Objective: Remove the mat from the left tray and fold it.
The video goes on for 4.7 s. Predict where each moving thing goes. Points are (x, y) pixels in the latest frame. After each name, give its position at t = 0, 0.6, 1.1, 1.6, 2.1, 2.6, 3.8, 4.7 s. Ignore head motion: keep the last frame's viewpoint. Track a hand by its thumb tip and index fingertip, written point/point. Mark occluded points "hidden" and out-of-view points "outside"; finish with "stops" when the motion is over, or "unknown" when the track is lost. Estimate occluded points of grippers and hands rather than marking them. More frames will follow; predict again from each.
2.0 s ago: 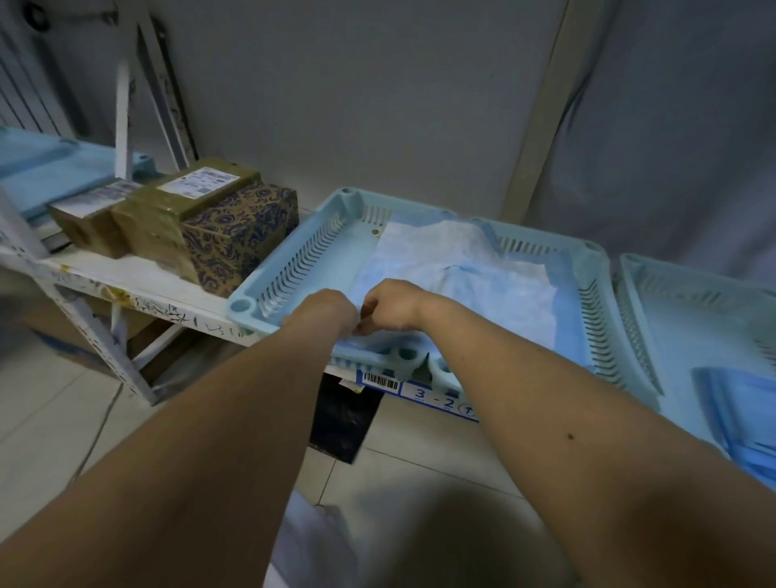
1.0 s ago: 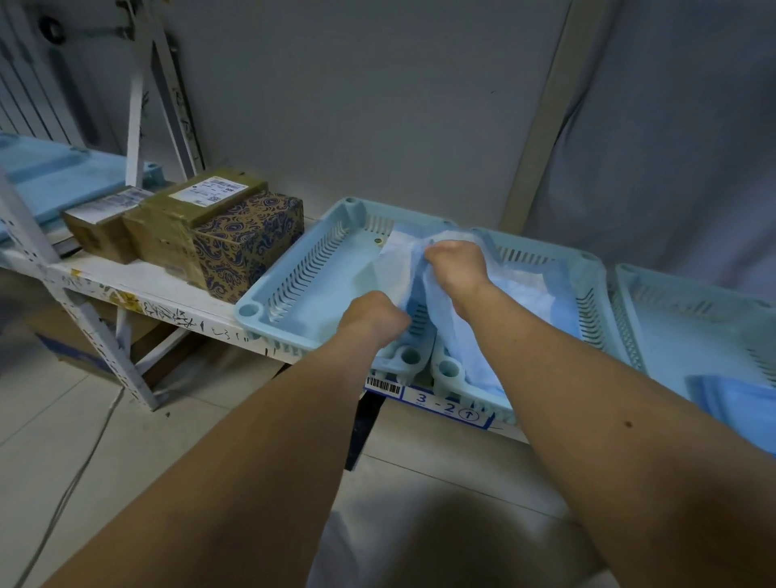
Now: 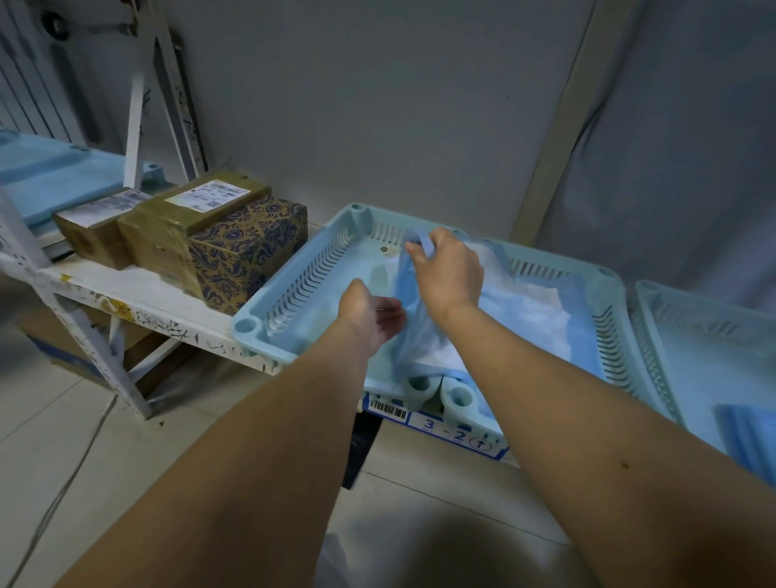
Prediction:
blue and white absorbent mat: (497, 308) (493, 311) (513, 321) (535, 334) (517, 316) (521, 321) (519, 323) (517, 311)
left hand: (359, 284)/(400, 306) (377, 239)/(367, 207) (405, 229)/(390, 215) (538, 255)/(545, 214) (588, 335)/(580, 304) (601, 397)/(593, 359) (560, 322)/(550, 316) (581, 320)/(593, 333)
right hand: (414, 236)/(429, 260) (407, 268)/(429, 285) (450, 279)/(459, 299) (588, 326)/(589, 327) (599, 360)/(616, 348) (622, 375)/(623, 372) (598, 390)/(596, 384) (591, 305)/(611, 321)

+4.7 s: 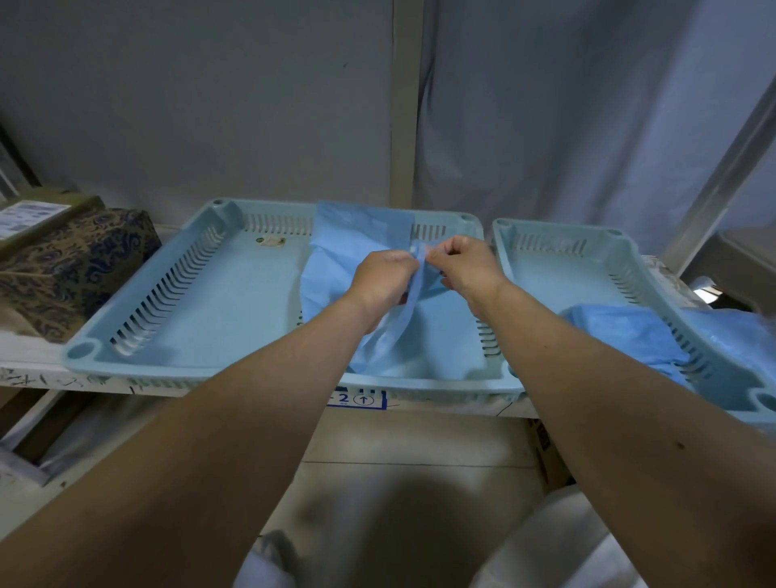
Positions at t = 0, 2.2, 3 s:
blue and white absorbent mat: (358, 269) (383, 255) (391, 243)
left hand: (414, 264)/(422, 272) (264, 255)/(260, 249) (265, 223)/(277, 203)
right hand: (423, 249)/(438, 258) (471, 203)/(471, 204) (505, 203)/(505, 195)

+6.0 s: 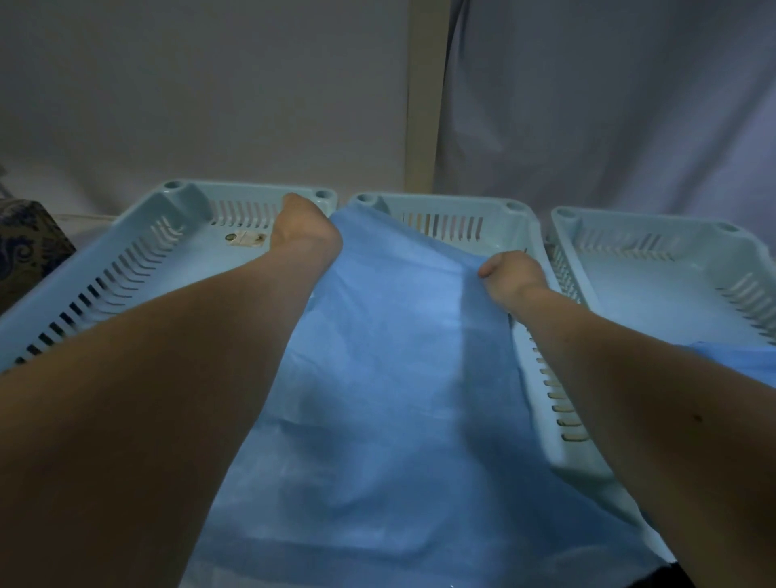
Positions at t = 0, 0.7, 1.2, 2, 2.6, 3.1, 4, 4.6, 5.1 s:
blue and white absorbent mat: (394, 406) (392, 398) (391, 389) (393, 378) (395, 373) (393, 376) (407, 387) (400, 394) (405, 385)
right hand: (496, 273)/(486, 271) (504, 280)/(517, 259) (491, 303)/(496, 302) (503, 342)/(518, 334) (522, 398)/(533, 408) (538, 400)/(546, 413) (131, 551)/(242, 432) (199, 580)/(225, 584) (207, 569)/outside

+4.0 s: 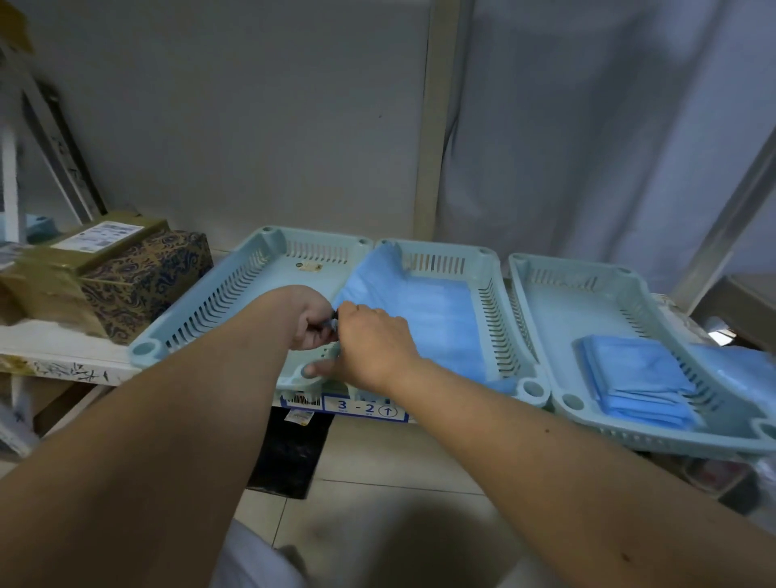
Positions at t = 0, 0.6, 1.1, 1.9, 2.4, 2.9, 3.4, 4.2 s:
blue and white absorbent mat: (412, 315) (409, 323) (410, 329) (395, 360) (393, 380) (398, 369) (391, 372) (374, 338)
left hand: (329, 328)/(335, 331) (347, 313)/(347, 320) (360, 278)/(374, 264) (369, 269)/(375, 271) (358, 270)/(371, 271) (354, 273)/(375, 265) (355, 270)/(366, 260) (323, 180)/(335, 184)
right hand: (306, 358)/(342, 327) (331, 370)/(340, 373) (325, 382)/(350, 357) (385, 266)/(383, 269) (385, 245)/(391, 260) (373, 230)/(382, 237) (375, 242)/(376, 244) (314, 259)/(384, 236)

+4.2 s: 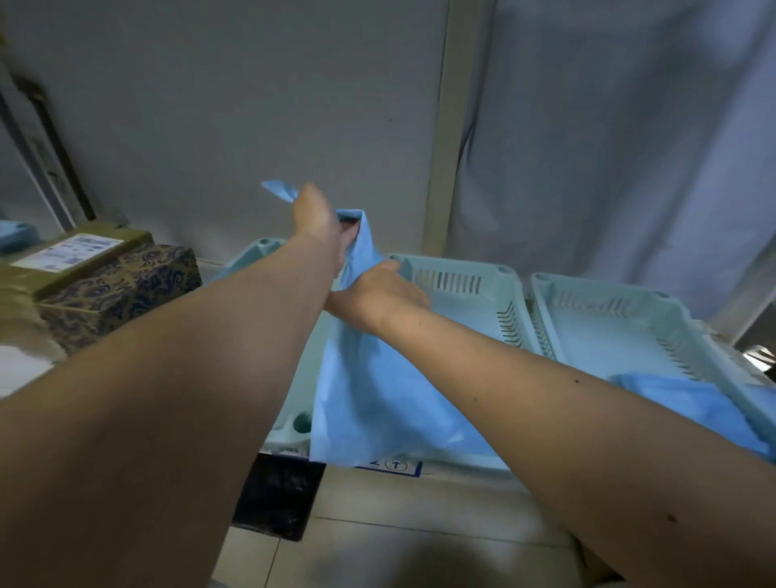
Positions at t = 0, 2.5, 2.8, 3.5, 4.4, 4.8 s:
blue and white absorbent mat: (382, 382) (369, 360) (369, 355) (380, 368) (379, 371) (379, 357)
left hand: (325, 193)/(340, 198) (249, 332)/(242, 335) (280, 320)/(282, 320) (271, 314)/(270, 317) (265, 296)/(263, 297) (254, 273)/(252, 272)
right hand: (311, 288)/(396, 258) (469, 355)/(478, 377) (424, 315)/(423, 323) (466, 320)/(482, 330) (489, 307)/(495, 312) (507, 298)/(522, 304)

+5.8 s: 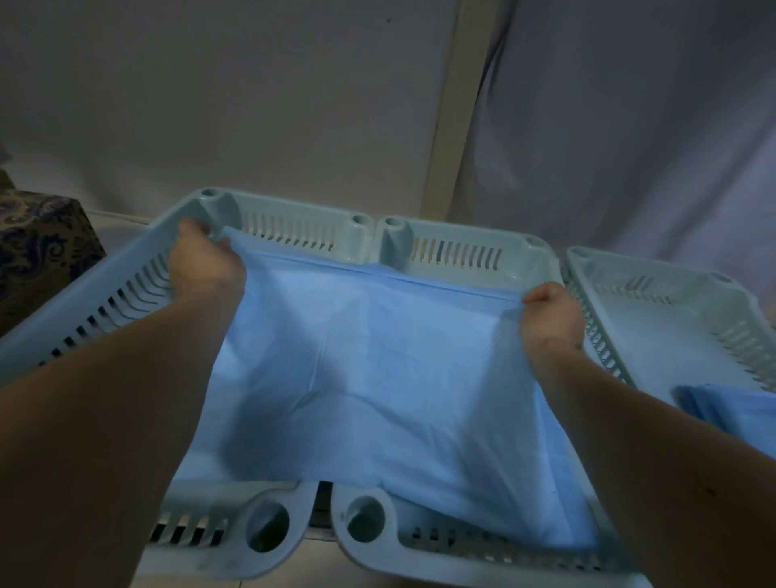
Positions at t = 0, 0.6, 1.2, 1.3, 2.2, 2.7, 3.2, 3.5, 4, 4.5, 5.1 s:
blue and white absorbent mat: (376, 382) (375, 382) (375, 379) (375, 379) (373, 372) (370, 371) (363, 366) (357, 360) (354, 403) (361, 358) (368, 338)
left hand: (219, 236)/(206, 231) (232, 248)/(191, 261) (269, 342)/(232, 343) (299, 348)/(265, 361) (339, 398)/(312, 388) (241, 457)/(303, 417) (231, 400)/(244, 390) (202, 405)/(244, 380) (140, 414)/(159, 405) (150, 291)/(176, 288) (210, 293)/(186, 290)
right hand: (547, 311)/(523, 295) (531, 299)/(546, 303) (480, 375)/(487, 392) (451, 390)/(458, 401) (373, 416)/(382, 435) (410, 511)/(399, 468) (454, 436)/(444, 427) (498, 445)/(475, 406) (522, 447)/(506, 465) (528, 313)/(514, 297) (509, 320)/(514, 308)

